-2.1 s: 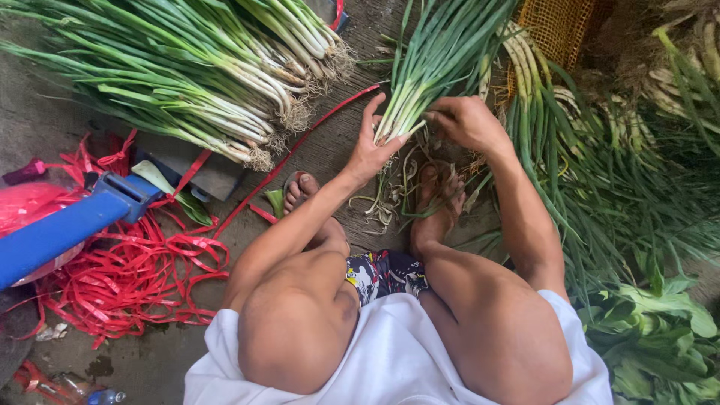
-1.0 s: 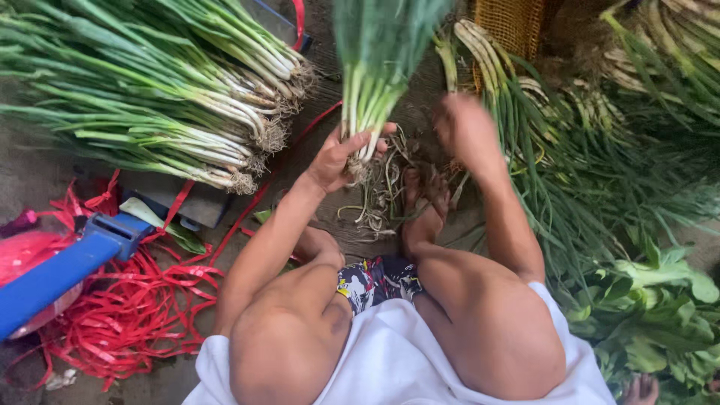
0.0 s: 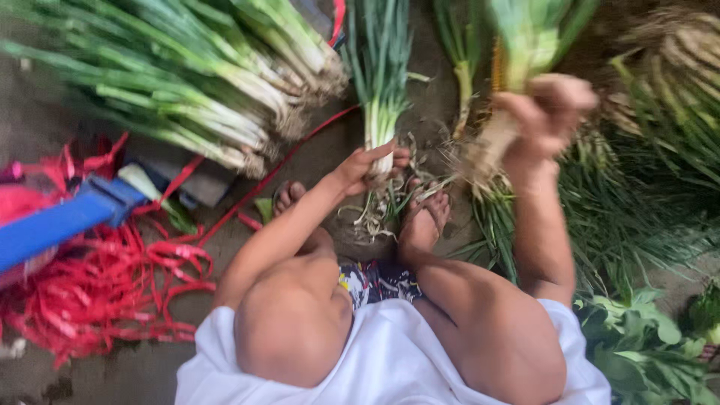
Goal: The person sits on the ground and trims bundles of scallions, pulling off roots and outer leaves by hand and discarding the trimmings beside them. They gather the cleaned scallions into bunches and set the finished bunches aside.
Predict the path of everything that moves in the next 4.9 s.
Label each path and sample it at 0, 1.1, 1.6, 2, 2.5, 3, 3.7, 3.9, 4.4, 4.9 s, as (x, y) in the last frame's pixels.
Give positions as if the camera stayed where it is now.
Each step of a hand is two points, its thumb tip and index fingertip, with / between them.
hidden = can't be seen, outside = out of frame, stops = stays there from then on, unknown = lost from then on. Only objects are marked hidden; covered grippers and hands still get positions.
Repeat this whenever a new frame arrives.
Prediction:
bunch of slender scallions: (382, 84) (375, 121) (378, 119) (371, 102) (376, 102) (372, 116) (387, 125) (378, 129) (378, 117) (379, 115)
small handful of scallions: (520, 73) (404, 99) (403, 96) (401, 82) (397, 77) (407, 85) (426, 111) (425, 112) (392, 124) hidden
single thick scallion: (465, 70) (465, 70) (465, 70) (465, 70) (465, 70) (465, 70) (465, 70) (465, 70) (475, 89) (455, 105)
left hand: (389, 145)/(400, 148) (391, 165)/(404, 160) (395, 168)/(407, 164) (392, 152)/(398, 154) (402, 156)/(404, 153) (399, 149)/(399, 146) (409, 181)/(411, 174) (398, 166)/(405, 166) (387, 175)/(395, 164) (388, 155)/(399, 146)
right hand: (496, 98)/(493, 107) (422, 139)/(431, 120) (415, 106)/(420, 98) (400, 175)/(399, 171) (417, 115)/(410, 91) (411, 116)/(418, 118) (418, 162)/(418, 155) (416, 167)/(416, 161) (465, 128)/(478, 122) (458, 159)/(458, 140)

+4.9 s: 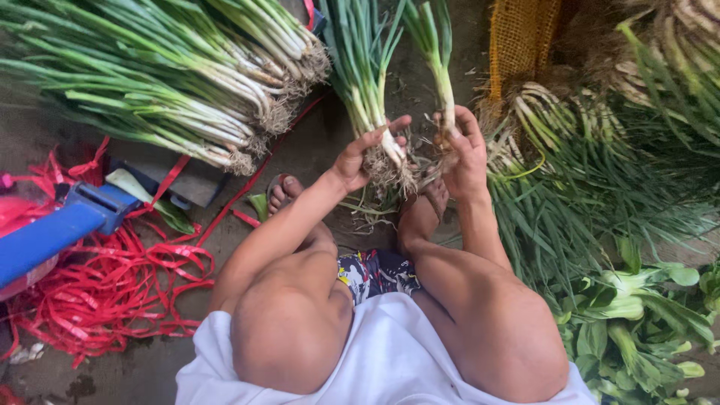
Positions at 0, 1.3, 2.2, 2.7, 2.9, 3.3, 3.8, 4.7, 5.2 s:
bunch of slender scallions: (366, 90) (370, 88) (368, 90) (374, 51) (383, 51) (400, 40) (27, 47) (147, 84) (149, 104)
single thick scallion: (441, 73) (396, 115) (417, 80) (372, 64) hidden hidden hidden hidden hidden
left hand: (377, 133)/(389, 122) (388, 136)/(409, 121) (390, 143)/(402, 126) (416, 114)/(438, 105) (427, 112)/(444, 108) (430, 178)/(433, 163) (160, 122)/(16, 46) (170, 59)/(125, 38) (156, 104)/(95, 66)
right hand: (452, 132)/(452, 112) (464, 187)/(466, 186) (445, 127)/(435, 119) (441, 139)/(445, 133) (436, 119)/(441, 115) (399, 123)/(408, 107) (173, 88)/(137, 20) (219, 131)/(198, 72) (438, 153)/(439, 137)

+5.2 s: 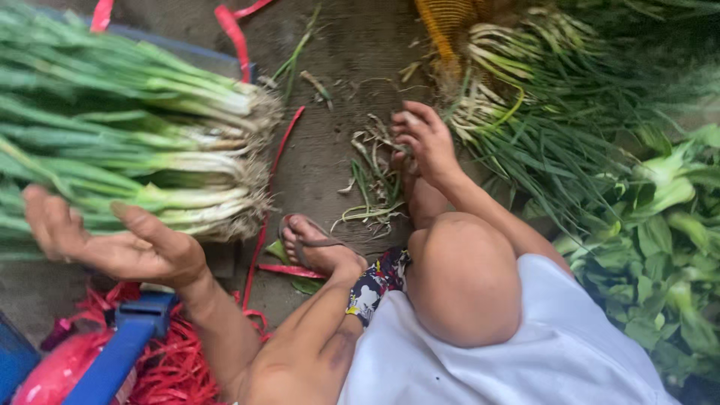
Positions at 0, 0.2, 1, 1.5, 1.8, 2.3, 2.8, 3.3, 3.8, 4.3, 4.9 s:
bunch of thick scallions: hidden hidden hidden hidden hidden (389, 10) (421, 47) (363, 57) (357, 57) (360, 59) (356, 39)
bundle of thin scallions: (529, 141) (529, 141) (541, 163) (623, 161) (699, 147) (355, 17) (268, 29) stops
left hand: (121, 202)/(54, 195) (296, 132)/(285, 97) (475, 148)/(471, 129) (541, 199)/(569, 186) (602, 178)/(635, 157) (364, 69)/(366, 71) (373, 146)/(349, 134) (375, 127)/(385, 117) (373, 115)/(374, 93) (383, 136)/(376, 109) (351, 108)/(365, 98)
right hand: (411, 118)/(406, 103) (453, 145)/(441, 142) (493, 161)/(459, 149) (533, 183)/(525, 169) (617, 155)/(636, 120) (398, 66)/(430, 11) (442, 68)/(406, 81) (412, 80)/(395, 83) (429, 125)/(427, 118) (373, 71)/(379, 53) (345, 109)/(344, 99)

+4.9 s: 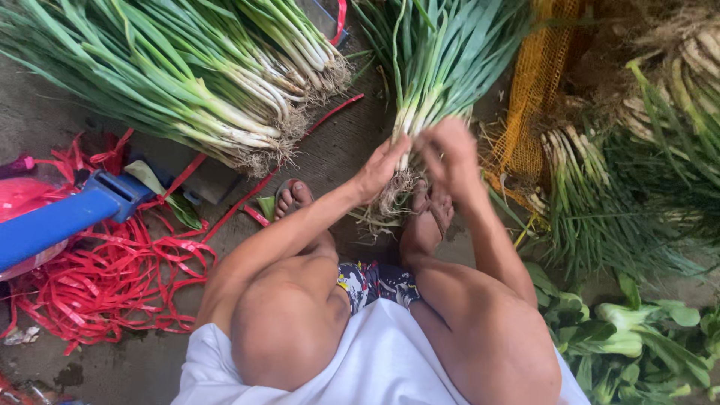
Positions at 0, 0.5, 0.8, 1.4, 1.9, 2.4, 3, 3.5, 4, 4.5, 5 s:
left hand: (403, 137)/(418, 135) (409, 135)/(423, 130) (401, 139)/(415, 131) (408, 144)/(417, 133) (405, 120)/(422, 114) (408, 126)/(421, 109) (405, 125)/(418, 109) (415, 134)/(420, 108) (397, 124)/(426, 126) (399, 122)/(421, 110) (379, 124)/(416, 127)
right hand: (406, 137)/(410, 129) (451, 128)/(455, 131) (456, 114)/(458, 96) (438, 117)/(450, 87) (384, 180)/(384, 169) (440, 122)/(448, 97) (409, 157)/(409, 152) (447, 122)/(444, 107) (392, 191)/(398, 181) (434, 142)/(427, 128) (381, 202)/(383, 194)

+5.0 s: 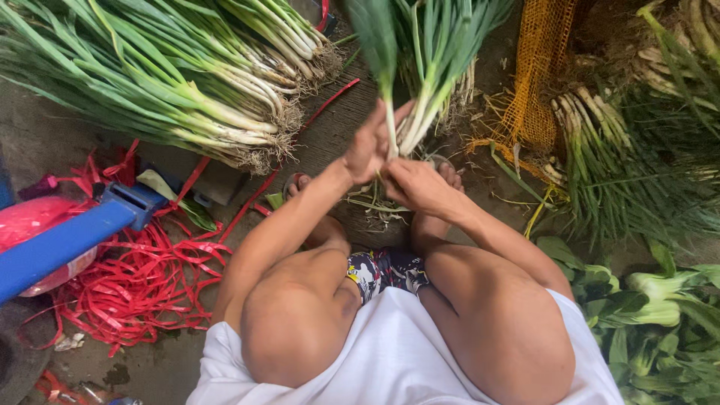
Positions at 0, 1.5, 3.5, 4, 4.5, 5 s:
bunch of thick scallions: (433, 68) (421, 84) (223, 19) outside (222, 33) (222, 33)
bundle of thin scallions: (372, 18) (372, 18) (372, 18) (372, 18) (430, 61) (437, 55)
left hand: (378, 105)/(418, 104) (414, 155)/(425, 158) (242, 7)/outside (231, 17)/(238, 11) (268, 11)/outside (420, 124)/(416, 96)
right hand: (388, 186)/(389, 177) (447, 115)/(439, 123) unknown

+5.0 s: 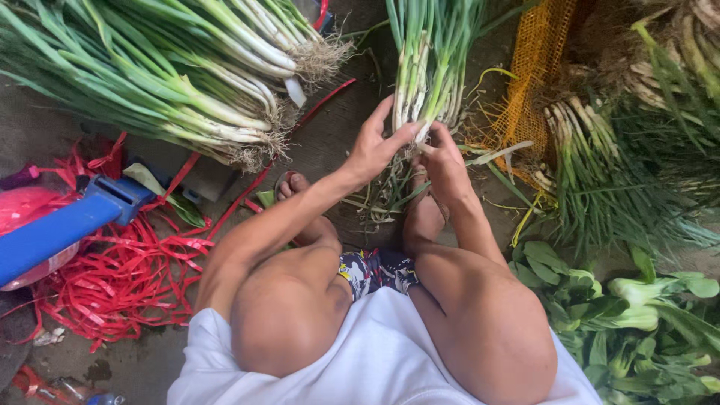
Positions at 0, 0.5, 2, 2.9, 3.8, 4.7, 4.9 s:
left hand: (414, 128)/(411, 100) (405, 124)/(408, 114) (390, 126)/(388, 116) (377, 126)/(377, 119) (376, 123)/(382, 116) (387, 123)/(386, 112) (395, 128)/(390, 115)
right hand: (424, 145)/(417, 121) (435, 109)/(431, 99) (394, 146)/(392, 130) (402, 97)/(410, 101) (408, 91)/(420, 98) (415, 147)/(418, 147) (451, 97)/(450, 83)

